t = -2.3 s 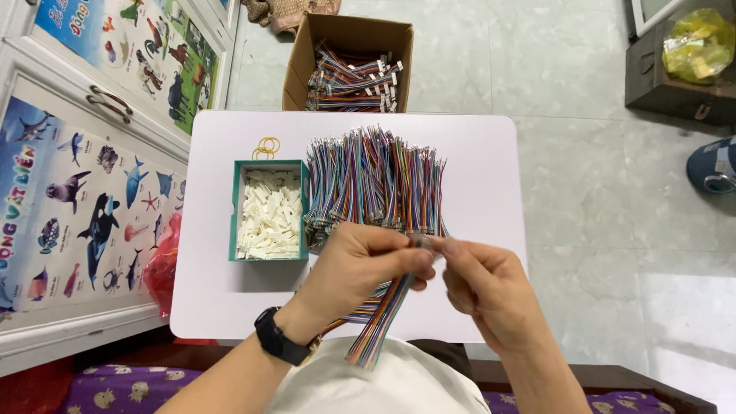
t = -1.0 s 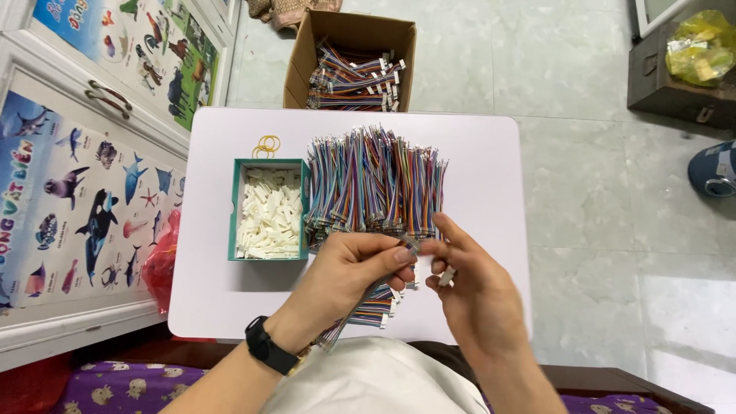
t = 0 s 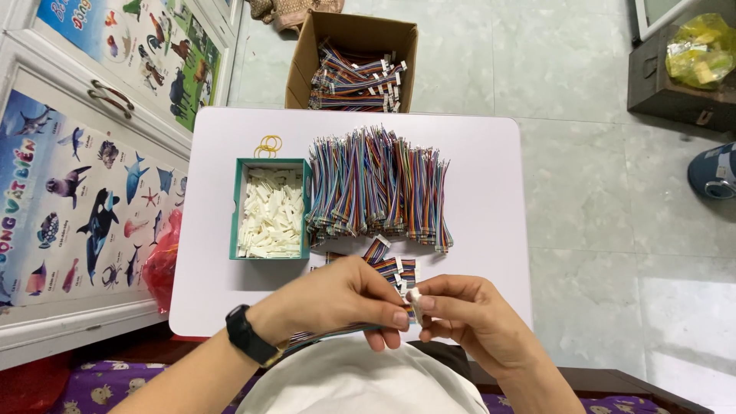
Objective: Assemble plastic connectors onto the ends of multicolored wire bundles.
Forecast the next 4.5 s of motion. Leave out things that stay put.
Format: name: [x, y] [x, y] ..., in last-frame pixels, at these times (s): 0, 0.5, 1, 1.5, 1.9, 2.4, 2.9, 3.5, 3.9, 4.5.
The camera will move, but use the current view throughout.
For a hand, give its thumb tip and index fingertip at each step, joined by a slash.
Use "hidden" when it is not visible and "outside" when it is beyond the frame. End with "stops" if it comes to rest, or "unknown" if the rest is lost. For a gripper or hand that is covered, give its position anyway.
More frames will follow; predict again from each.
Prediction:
multicolored wire bundle: [339, 327] [342, 319] [343, 316] [342, 314] [341, 312] [342, 309] [341, 317] [341, 311] [337, 299] [339, 298]
white plastic connector: [415, 302] [417, 304] [417, 301] [416, 303] [414, 299] [413, 296] [416, 288] [416, 294] [412, 287] [410, 282]
left hand: [402, 322]/[408, 330] [398, 317]/[398, 330] [398, 314]/[397, 325] [399, 312]/[399, 325] [400, 312]/[396, 323] [397, 308]/[394, 317] [401, 297]/[405, 313] [397, 303]/[389, 322] [392, 286]/[389, 302] [390, 291]/[382, 300]
right hand: [426, 304]/[414, 299] [428, 306]/[411, 294] [428, 302]/[412, 292] [430, 305]/[416, 294] [426, 301]/[413, 288] [421, 304]/[412, 294] [423, 298]/[417, 289] [422, 303]/[416, 293] [416, 294]/[412, 285] [415, 286]/[409, 278]

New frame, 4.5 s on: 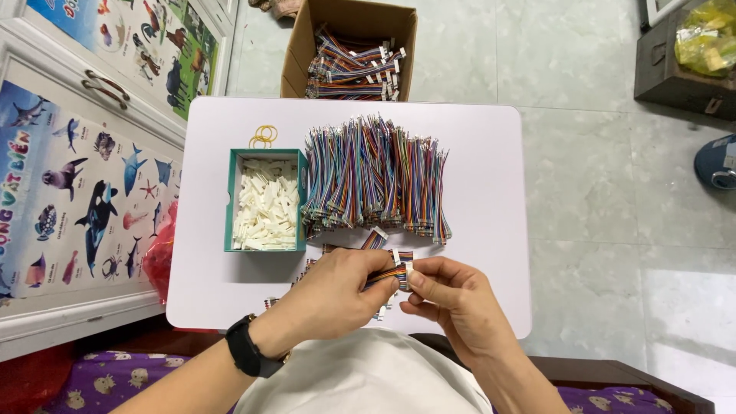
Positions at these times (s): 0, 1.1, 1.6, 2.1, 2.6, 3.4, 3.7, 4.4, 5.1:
handful of white plastic connectors: hidden hidden hidden hidden hidden [286, 207] [335, 212] [395, 231] [418, 241]
left hand: [388, 284]/[381, 293] [239, 269]/[246, 267] [246, 262]/[251, 262] [230, 232]/[240, 228] [233, 226]/[247, 220] [265, 224]/[258, 212] [307, 224]/[305, 210] [379, 216]/[376, 213] [386, 226]/[384, 247]
right hand: [414, 279]/[408, 270] [244, 239]/[263, 239] [252, 235]/[278, 249] [245, 239]/[257, 214] [241, 227]/[260, 235] [294, 181]/[284, 184] [340, 187]/[328, 179] [376, 199]/[370, 212] [384, 235]/[396, 255]

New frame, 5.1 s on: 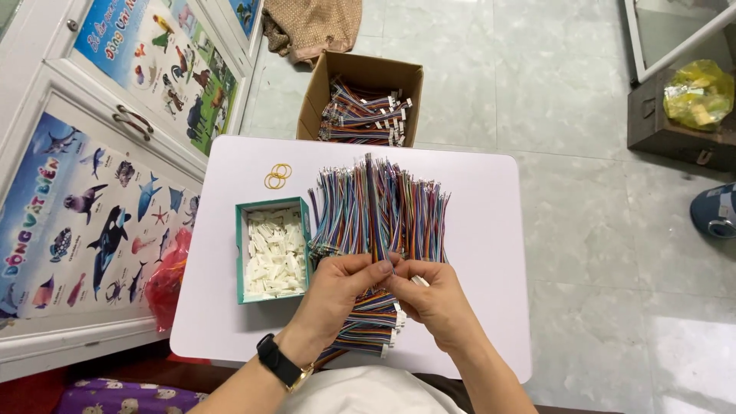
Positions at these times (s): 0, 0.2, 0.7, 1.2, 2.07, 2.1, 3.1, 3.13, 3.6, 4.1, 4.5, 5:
handful of white plastic connectors: [419, 282] [420, 302] hidden hidden hidden hidden [428, 320] [424, 320] [441, 309] [446, 309] [444, 307] [442, 297]
multicolored wire bundle: [376, 213] [361, 250] [375, 287] [368, 324] [363, 309] [364, 309] [349, 325] [346, 325] [324, 323] stops
left hand: [387, 267]/[385, 287] [347, 215]/[364, 211] [377, 236]/[391, 237] [405, 282]/[409, 288] [396, 267]/[407, 272] [396, 266]/[407, 271] [388, 297]/[400, 295] [387, 297]/[400, 296] [384, 310]/[386, 320] [383, 313]/[385, 323] [384, 311]/[383, 323] [384, 315]/[378, 324]
right hand: [386, 275]/[396, 295] [383, 304]/[387, 314] [394, 327]/[388, 331] [414, 256]/[403, 261] [417, 248]/[404, 256] [418, 248]/[404, 257] [404, 290]/[392, 291] [403, 292]/[391, 292] [412, 299]/[397, 290] [415, 302]/[404, 296] [410, 302]/[403, 299] [407, 302]/[401, 293]

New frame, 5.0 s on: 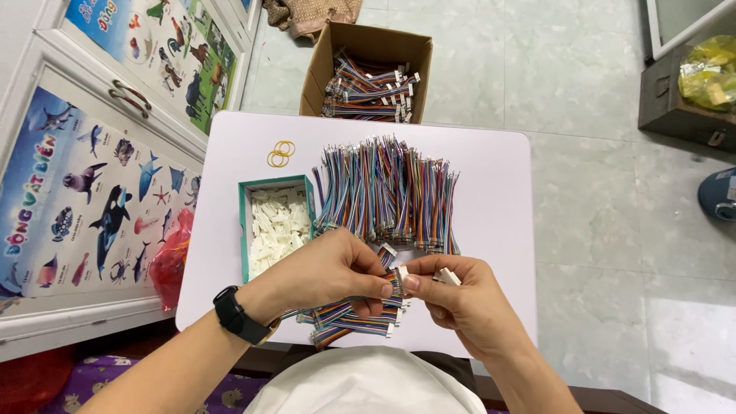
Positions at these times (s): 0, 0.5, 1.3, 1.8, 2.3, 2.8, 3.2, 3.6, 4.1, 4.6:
handful of white plastic connectors: [447, 278] [436, 286] [443, 280] [450, 288] [440, 289] [429, 291] [418, 287] hidden hidden hidden
multicolored wire bundle: [328, 301] [332, 301] [334, 287] [349, 290] hidden hidden hidden hidden hidden hidden
multicolored wire bundle: hidden hidden hidden hidden hidden [385, 208] [366, 227] [375, 288] [362, 312] [359, 306]
left hand: [388, 296]/[382, 305] [387, 298]/[380, 310] [383, 284]/[375, 294] [385, 292]/[385, 291] [353, 228]/[347, 232] [370, 220]/[391, 252] [368, 213]/[380, 217] [405, 252]/[412, 257] [408, 263]/[414, 268] [406, 262]/[410, 273]
right hand: [411, 283]/[405, 275] [396, 292]/[392, 288] [408, 281]/[406, 274] [417, 286]/[414, 285] [391, 239]/[381, 252] [398, 262]/[388, 263] [386, 288]/[383, 296] [443, 234]/[416, 243] [421, 235]/[401, 241] [414, 245]/[399, 241]

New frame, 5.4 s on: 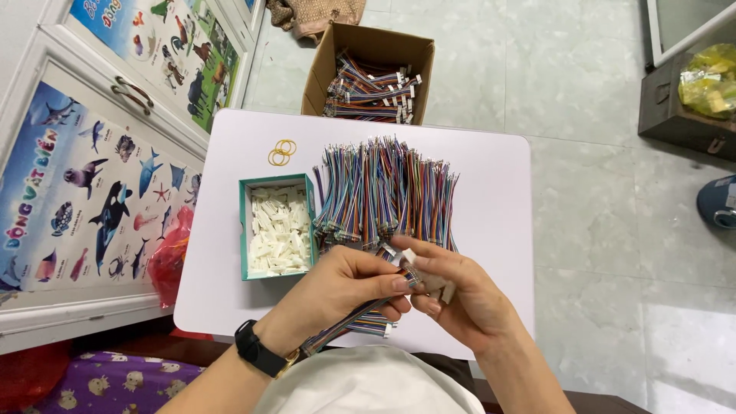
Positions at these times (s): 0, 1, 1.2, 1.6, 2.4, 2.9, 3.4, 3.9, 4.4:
handful of white plastic connectors: [440, 290] [454, 306] [453, 308] [450, 282] [450, 283] [450, 290] stops
multicolored wire bundle: [357, 314] [334, 303] stops
white plastic connector: [409, 256] [412, 286] [410, 286] [409, 282] [410, 284] [410, 294] [412, 290] stops
left hand: [401, 284]/[410, 292] [393, 298]/[394, 308] [394, 298]/[394, 308] [393, 303]/[388, 309] [395, 302]/[395, 308] [392, 305]/[391, 312] [397, 300]/[396, 306] [393, 298]/[397, 305] [392, 301]/[389, 311]
right hand: [421, 263]/[396, 244] [421, 291]/[408, 280] [421, 288]/[406, 278] [418, 286]/[407, 272] [421, 286]/[416, 278] [417, 300]/[411, 290] [419, 294]/[412, 283] [419, 290]/[411, 281] [415, 295]/[409, 285]

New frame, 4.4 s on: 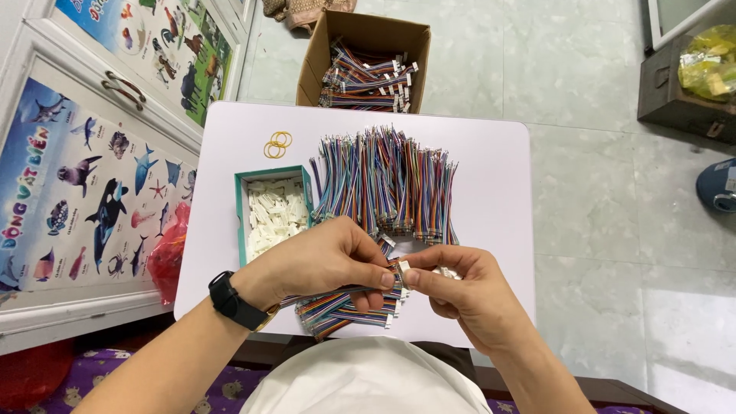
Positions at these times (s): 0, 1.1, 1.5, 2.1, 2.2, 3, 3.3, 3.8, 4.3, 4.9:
handful of white plastic connectors: [446, 274] [447, 269] [443, 272] [444, 273] [445, 270] [432, 269] [431, 271] [444, 285] [438, 273] hidden
multicolored wire bundle: [333, 290] [337, 285] [335, 284] [333, 282] [334, 280] [323, 270] [323, 275] [338, 254] [337, 257] [349, 272]
white plastic connector: [405, 273] [409, 265] [405, 268] [405, 267] [407, 264] [399, 263] [396, 264] [410, 252] [405, 251] [406, 262]
left hand: [388, 286]/[385, 296] [387, 261]/[395, 266] [376, 269]/[378, 280] [380, 270]/[379, 272] [382, 268]/[385, 268] [379, 271]/[364, 285] [378, 269]/[369, 285] [384, 267]/[383, 264] [388, 269]/[387, 270] [352, 225]/[333, 218]
right hand: [411, 279]/[406, 271] [414, 268]/[409, 260] [412, 274]/[406, 262] [410, 275]/[404, 264] [413, 269]/[407, 259] [401, 270]/[400, 260] [399, 272]/[399, 265] [416, 255]/[411, 248] [409, 257]/[407, 251] [417, 243]/[407, 252]

